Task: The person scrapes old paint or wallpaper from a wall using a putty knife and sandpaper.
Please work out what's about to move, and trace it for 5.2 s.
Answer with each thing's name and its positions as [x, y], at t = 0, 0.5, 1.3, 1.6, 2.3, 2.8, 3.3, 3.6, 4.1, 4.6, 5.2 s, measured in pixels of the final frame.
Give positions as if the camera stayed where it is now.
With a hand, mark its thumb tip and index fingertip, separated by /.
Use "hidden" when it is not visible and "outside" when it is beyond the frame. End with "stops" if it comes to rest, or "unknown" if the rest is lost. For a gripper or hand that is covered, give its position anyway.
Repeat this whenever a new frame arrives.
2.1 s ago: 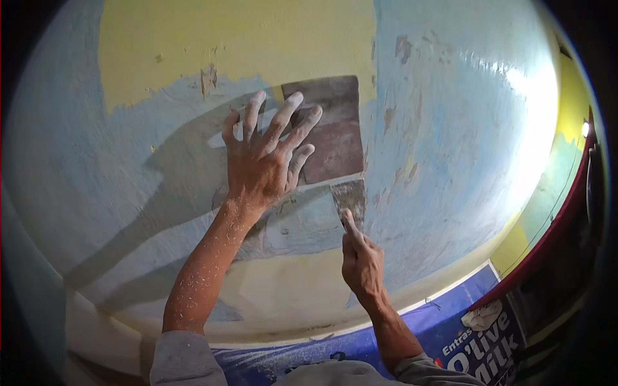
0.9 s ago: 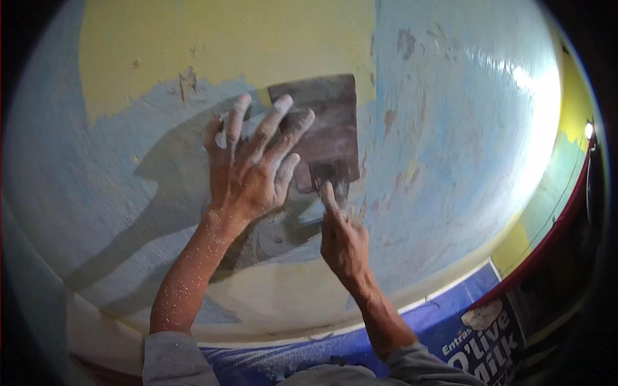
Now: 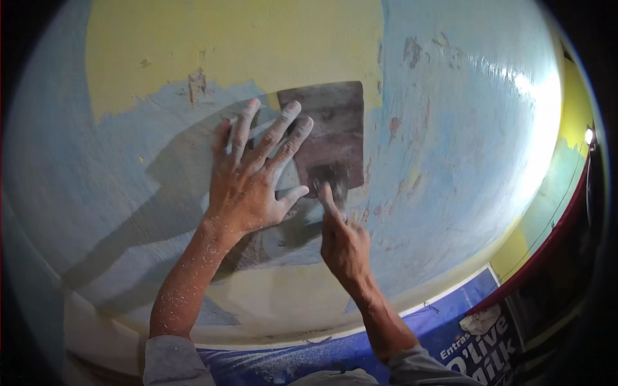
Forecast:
putty knife with grey and red handle: [333, 194] [334, 199] [332, 191] [331, 171] [351, 190] [345, 203] [347, 211] [342, 189] [369, 222] [343, 203] [334, 186]
left hand: [293, 191]/[306, 123] [292, 192]/[307, 124] [294, 191]/[309, 122] [292, 187]/[306, 118] [298, 186]/[308, 114] [294, 191]/[301, 118] [296, 194]/[298, 116] [294, 193]/[295, 112] [302, 190]/[301, 110] [301, 192]/[299, 112] [301, 195]/[300, 116]
right hand: [327, 223]/[326, 186] [328, 221]/[327, 188] [330, 220]/[329, 182] [330, 218]/[327, 182] [347, 214]/[344, 182] [342, 220]/[338, 187] [339, 213]/[336, 174] [333, 210]/[328, 170] [359, 244]/[358, 227] [340, 214]/[343, 243] [338, 211]/[338, 243]

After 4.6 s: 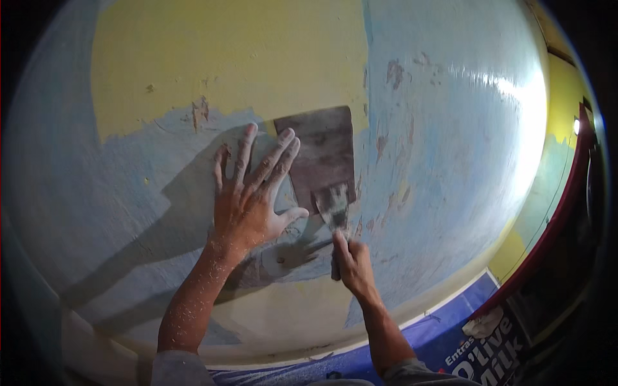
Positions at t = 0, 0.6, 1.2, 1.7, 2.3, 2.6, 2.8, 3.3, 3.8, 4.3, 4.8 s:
putty knife with grey and red handle: [336, 220] [327, 205] [336, 238] [335, 229] [339, 237] [334, 210] [338, 234] [339, 245] [334, 231] [338, 220] [339, 226]

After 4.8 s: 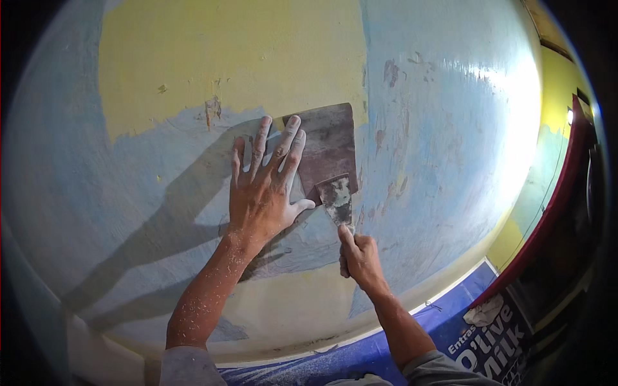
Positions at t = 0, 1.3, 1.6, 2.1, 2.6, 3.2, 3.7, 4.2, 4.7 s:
putty knife with grey and red handle: [340, 214] [342, 208] [337, 216] [324, 195] [326, 204] [310, 202] [301, 194] [288, 192] [286, 185]
dark brown sandpaper sheet: [324, 152] [335, 249] hidden hidden hidden hidden hidden hidden hidden
left hand: [307, 207]/[302, 134] [313, 223]/[307, 191] [326, 215]/[302, 178] [297, 195]/[285, 160] [288, 194]/[279, 162] [277, 185]/[265, 155] [272, 184]/[262, 154] [260, 176]/[255, 152] [261, 172]/[254, 153]
right hand: [343, 215]/[345, 248] [365, 240]/[359, 214] [361, 240]/[351, 217] [351, 231]/[338, 199] [347, 237]/[336, 197] [336, 236]/[323, 196] [336, 232]/[318, 191] [324, 228]/[305, 192] [324, 229]/[304, 190]

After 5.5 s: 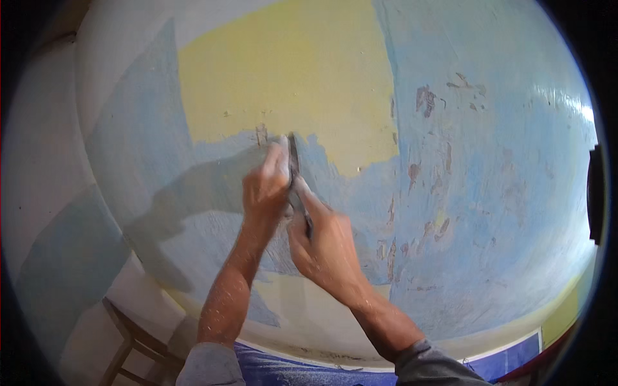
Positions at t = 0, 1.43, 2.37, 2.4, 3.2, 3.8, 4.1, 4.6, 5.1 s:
putty knife with grey and red handle: [295, 185] [347, 229] [341, 201] [338, 197] [323, 195] [323, 185] [319, 183] [305, 178] [276, 176]
left hand: [280, 166]/[276, 140] [326, 204]/[325, 178] [325, 180]/[324, 162] [323, 178]/[322, 159] [309, 177]/[308, 150] [314, 165]/[314, 141] [308, 163]/[308, 143] [299, 155]/[301, 138] [272, 155]/[274, 132]
right hand: [297, 221]/[299, 184] [354, 251]/[352, 219] [351, 238]/[351, 204] [349, 236]/[348, 201] [330, 221]/[332, 188] [328, 220]/[332, 184] [318, 223]/[324, 190] [303, 214]/[311, 180] [271, 212]/[285, 178]

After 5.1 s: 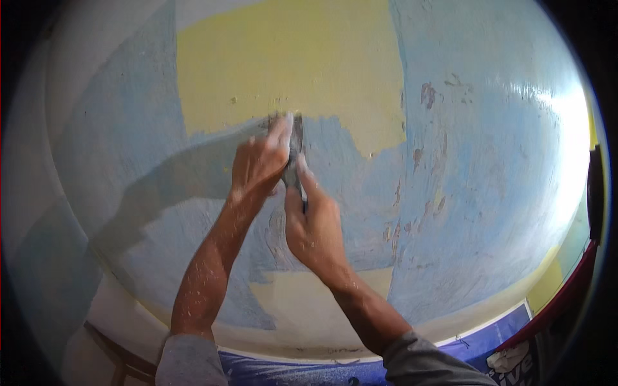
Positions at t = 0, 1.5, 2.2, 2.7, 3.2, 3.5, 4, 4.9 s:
putty knife with grey and red handle: [293, 165] [392, 288] [411, 283] [394, 217] [372, 229] [379, 227] [380, 222] [378, 207]
dark brown sandpaper sheet: hidden [321, 384] [362, 296] hidden hidden hidden hidden hidden
left hand: [283, 145]/[286, 121] [308, 361]/[322, 370] [374, 293]/[368, 277] [369, 210]/[374, 179] [357, 204]/[355, 175] [362, 207]/[357, 179] [358, 208]/[355, 177] [349, 188]/[349, 155]
right hand: [295, 201]/[304, 167] [397, 305]/[396, 284] [424, 298]/[414, 286] [409, 251]/[404, 216] [535, 248]/[525, 233] [575, 260]/[571, 264] [424, 254]/[425, 217] [391, 230]/[390, 202]

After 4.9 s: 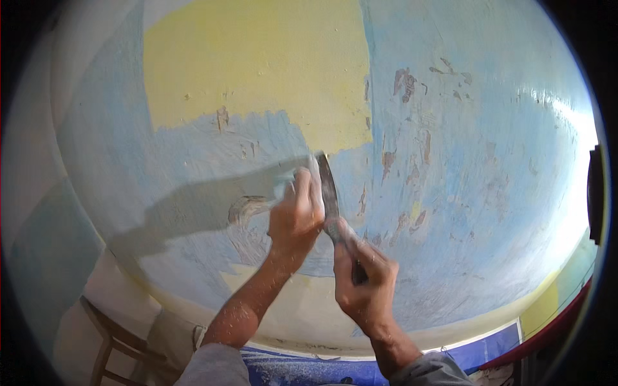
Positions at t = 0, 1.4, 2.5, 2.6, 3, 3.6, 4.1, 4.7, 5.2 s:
putty knife with grey and red handle: [332, 217] [335, 196] [328, 179] [330, 190] [326, 185] [306, 172] [296, 167] [355, 225] [354, 192]
left hand: [309, 191]/[308, 155] [316, 183]/[313, 152] [306, 166]/[305, 137] [308, 175]/[308, 144] [307, 158]/[303, 135] [296, 148]/[298, 120] [288, 139]/[297, 107] [335, 187]/[339, 158] [331, 170]/[336, 138]
right hand: [340, 245]/[341, 214] [353, 233]/[348, 202] [346, 216]/[337, 187] [348, 227]/[340, 196] [342, 212]/[337, 183] [312, 215]/[314, 178] [298, 208]/[303, 179] [357, 255]/[362, 223] [359, 240]/[362, 201]

